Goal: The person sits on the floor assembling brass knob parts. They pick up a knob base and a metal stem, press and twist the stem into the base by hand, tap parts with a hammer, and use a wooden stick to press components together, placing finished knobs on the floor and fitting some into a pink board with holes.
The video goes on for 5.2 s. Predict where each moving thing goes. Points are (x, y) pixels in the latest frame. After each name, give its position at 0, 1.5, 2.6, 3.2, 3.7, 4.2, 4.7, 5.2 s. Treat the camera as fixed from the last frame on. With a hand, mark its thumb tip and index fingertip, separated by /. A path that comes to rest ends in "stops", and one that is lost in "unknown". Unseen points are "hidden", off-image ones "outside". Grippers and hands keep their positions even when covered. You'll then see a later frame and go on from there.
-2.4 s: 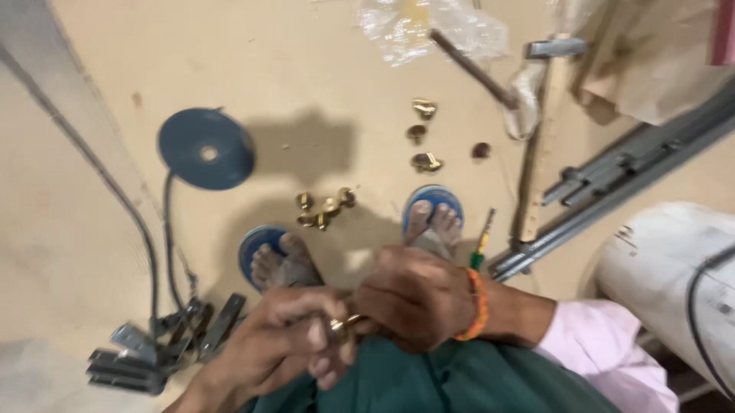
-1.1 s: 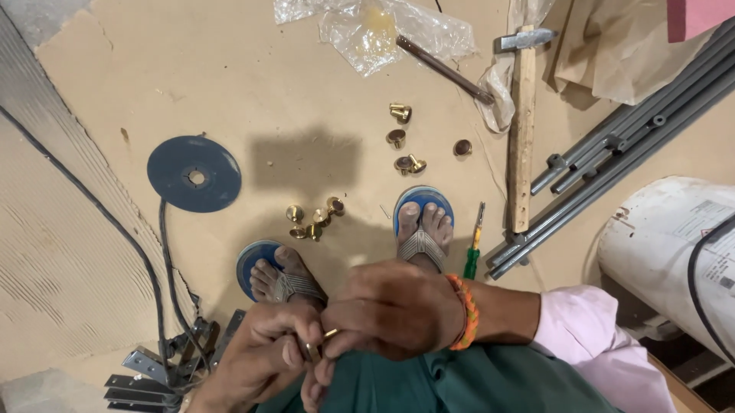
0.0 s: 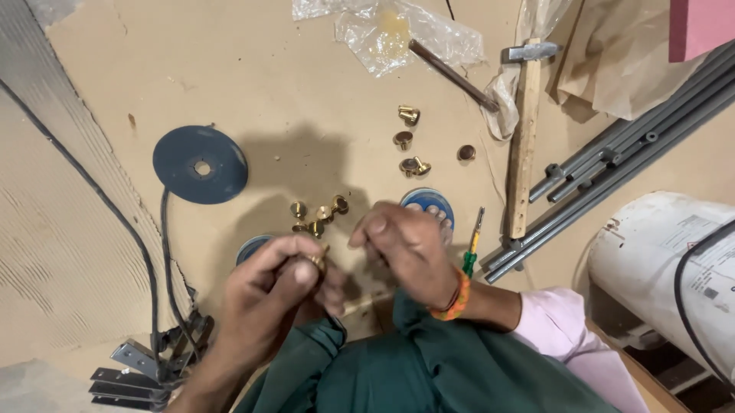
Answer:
brass knob with brown cap: (316, 263) (369, 234) (405, 256) (412, 232) (412, 236) (391, 242) (396, 248) (398, 240)
left hand: (304, 269)/(322, 253) (283, 249)/(292, 258) (418, 293)/(418, 221) (392, 272)/(391, 202) (364, 261)/(385, 207) (361, 230)/(386, 232) (348, 232)/(392, 237) (365, 265)/(386, 231)
right hand: (376, 221)/(362, 244) (371, 249)/(351, 220) (407, 253)/(406, 232) (418, 243)/(405, 208) (447, 233)/(417, 200) (411, 259)/(405, 215) (398, 252)/(424, 234) (441, 211)/(430, 221)

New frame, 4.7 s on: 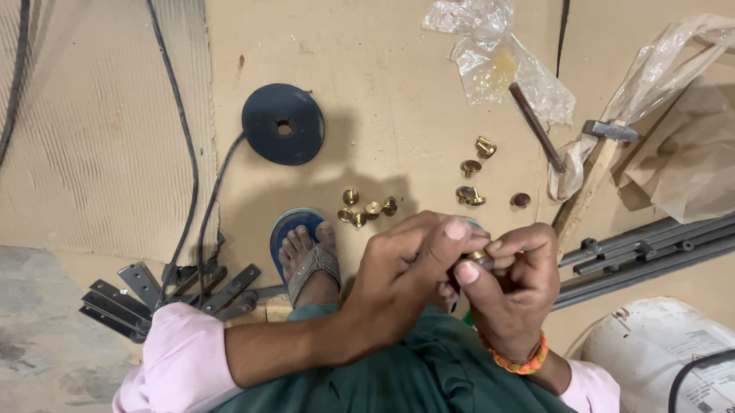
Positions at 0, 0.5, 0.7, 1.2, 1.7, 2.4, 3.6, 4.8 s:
brass knob with brown cap: (478, 259) (483, 253) (481, 254) (467, 253) (474, 275) (461, 281) (461, 277) (463, 285)
left hand: (457, 230)/(481, 248) (470, 264)/(485, 241) (461, 251)/(485, 241) (448, 233)/(468, 248) (440, 280)/(467, 253) (439, 301)/(458, 261) (439, 282)/(457, 260) (443, 302)/(461, 263)
right hand: (469, 264)/(497, 255) (525, 239)/(503, 246) (512, 241)/(494, 218) (476, 279)/(471, 224) (477, 293)/(495, 256) (468, 291)/(481, 262) (470, 283)/(479, 258) (477, 286)/(479, 269)

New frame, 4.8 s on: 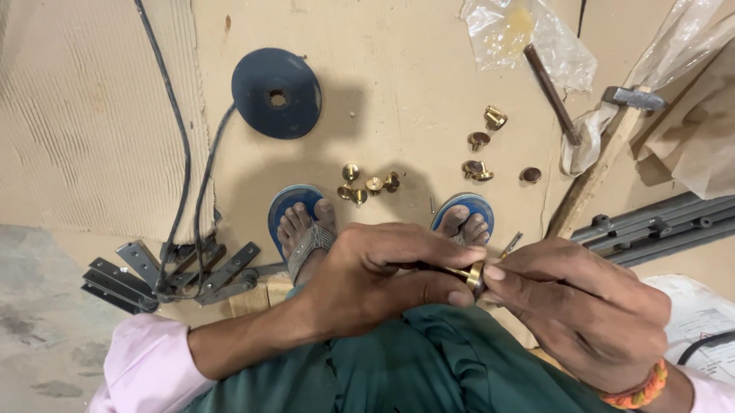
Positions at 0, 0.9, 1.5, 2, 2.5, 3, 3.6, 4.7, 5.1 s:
brass knob with brown cap: (475, 278) (472, 282) (472, 268) (476, 258) (471, 253) (444, 241) outside outside outside
left hand: (453, 295)/(474, 254) (447, 299)/(476, 267) (447, 281)/(482, 250) (462, 284)/(484, 238) (459, 275)/(471, 231) (425, 243)/(438, 217) (331, 219)/(338, 196) outside outside
right hand: (491, 280)/(495, 262) (512, 306)/(510, 278) (489, 290)/(513, 250) (495, 279)/(508, 244) (488, 274)/(494, 245) (472, 280)/(494, 230) outside outside outside

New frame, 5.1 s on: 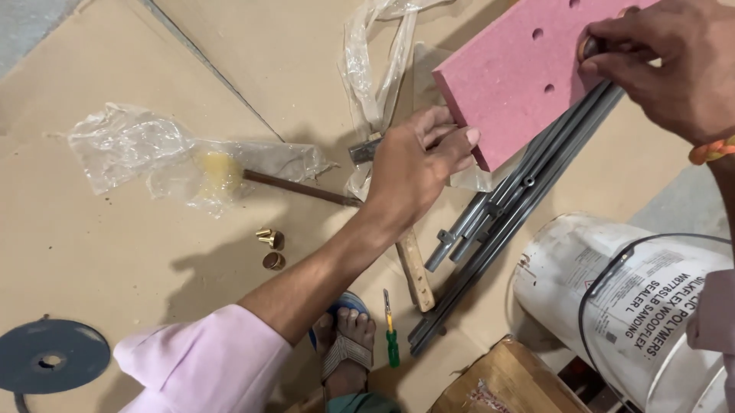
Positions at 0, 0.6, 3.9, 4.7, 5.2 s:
brass knob with brown cap: (590, 48) (581, 47) (570, 77) hidden hidden
left hand: (476, 136)/(469, 117) (467, 137)/(455, 112) unknown
right hand: (593, 63)/(593, 33) (617, 98)/(593, 65) (600, 156)/(559, 150) (450, 353)/(456, 345) (395, 286)/(398, 278)

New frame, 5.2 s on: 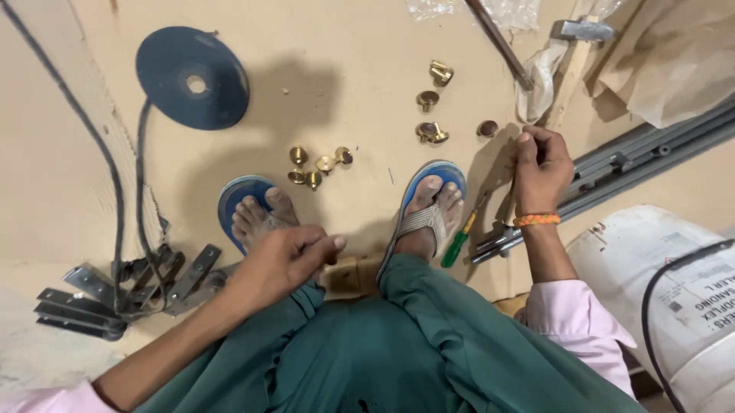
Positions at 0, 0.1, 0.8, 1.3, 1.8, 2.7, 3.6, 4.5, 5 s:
brass knob with brown cap: (441, 75) (441, 75) (441, 75) (434, 82) (433, 135) (369, 240) (384, 288) (348, 169) (336, 147)
brass knob with brown cap: (487, 130) (487, 130) (463, 139) hidden hidden (473, 116) stops
left hand: (335, 240)/(322, 257) (331, 243)/(321, 256) (325, 235)/(319, 241) (323, 331)/(321, 318) (330, 230)/(335, 220) (360, 250)/(384, 208) (373, 298)/(391, 264) (358, 179)/(353, 155) (341, 132)/(340, 112)
right hand: (522, 134)/(525, 131) (515, 137)/(520, 129) (457, 147)/(468, 127) (455, 110)/(452, 79) (446, 136)/(451, 126) (401, 228)/(396, 217) (394, 292)/(384, 295) (424, 148)/(428, 130) (419, 110)/(427, 89)

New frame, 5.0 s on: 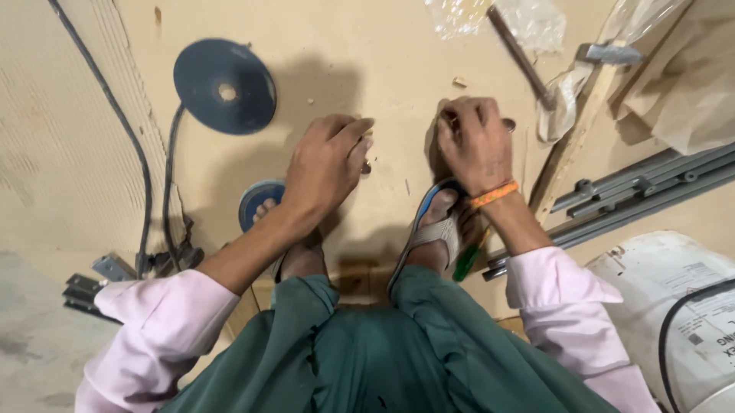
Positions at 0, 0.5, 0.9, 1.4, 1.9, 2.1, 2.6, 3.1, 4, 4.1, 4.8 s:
brass knob with brown cap: (368, 156) (358, 130) stops
brass knob with brown cap: (450, 118) (365, 191) (383, 240) (401, 281) (411, 284) (408, 279) (369, 181) (371, 176) (374, 167) stops
brass knob with brown cap: (447, 168) (447, 168) (447, 168) (447, 168) (447, 168) (447, 168) (452, 157) (455, 150) (437, 176) (420, 182) (409, 233)
left hand: (367, 142)/(367, 123) (366, 204)/(366, 172) (356, 259)/(389, 218) (384, 296)/(411, 261) (391, 300)/(412, 264) (394, 294)/(409, 259) (373, 197)/(372, 168) (374, 169)/(376, 146) (416, 200)/(416, 163) (418, 201)/(422, 168) (402, 248)/(425, 210)
right hand: (442, 124)/(451, 105) (387, 199)/(387, 172) (392, 238)/(378, 244) (410, 281)/(395, 289) (418, 297)/(404, 293) (420, 290)/(405, 283) (416, 198)/(419, 173) (450, 160)/(460, 141) (442, 185)/(460, 169) (431, 195)/(451, 179) (427, 237)/(415, 234)

